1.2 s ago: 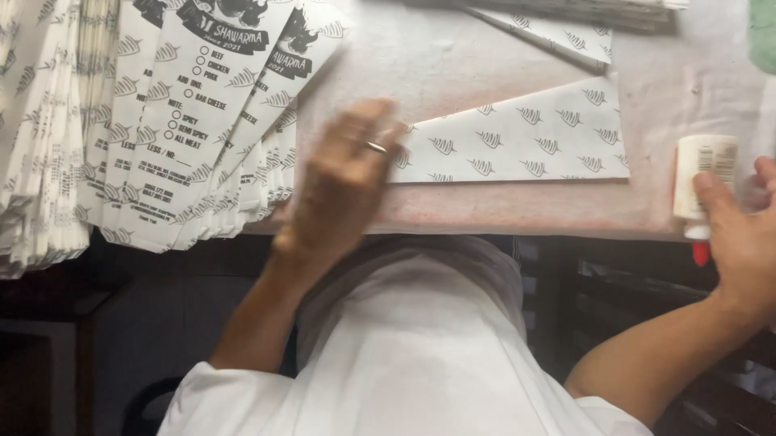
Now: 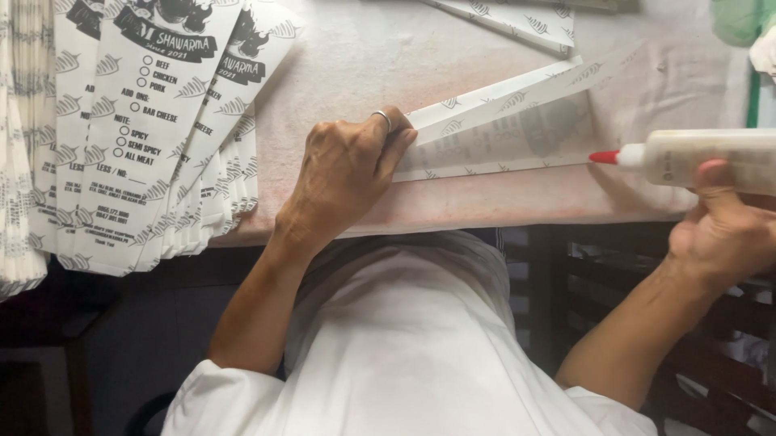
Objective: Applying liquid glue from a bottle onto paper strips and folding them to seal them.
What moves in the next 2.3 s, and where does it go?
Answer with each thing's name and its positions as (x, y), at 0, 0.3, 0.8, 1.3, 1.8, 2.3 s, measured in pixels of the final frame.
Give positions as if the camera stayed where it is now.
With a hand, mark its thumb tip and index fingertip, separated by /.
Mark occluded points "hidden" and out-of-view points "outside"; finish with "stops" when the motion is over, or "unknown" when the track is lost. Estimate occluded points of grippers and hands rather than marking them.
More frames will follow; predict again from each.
white glue bottle with red tip: (703, 159) (702, 160) (644, 158) (612, 160) (445, 161) (690, 148)
folded leaf-print paper wrapper: (497, 127) (499, 128) (489, 128) (484, 128) (475, 115) (463, 138)
left hand: (409, 131)/(397, 140) (409, 128)/(395, 135) (405, 120)/(396, 131) (404, 118)/(392, 132) (400, 110)/(393, 120) (415, 188)/(415, 153)
right hand: (709, 158)/(764, 148) (711, 154)/(762, 146) (645, 164)/(704, 164) (602, 161)/(657, 166) (441, 170)/(487, 157) (714, 133)/(726, 131)

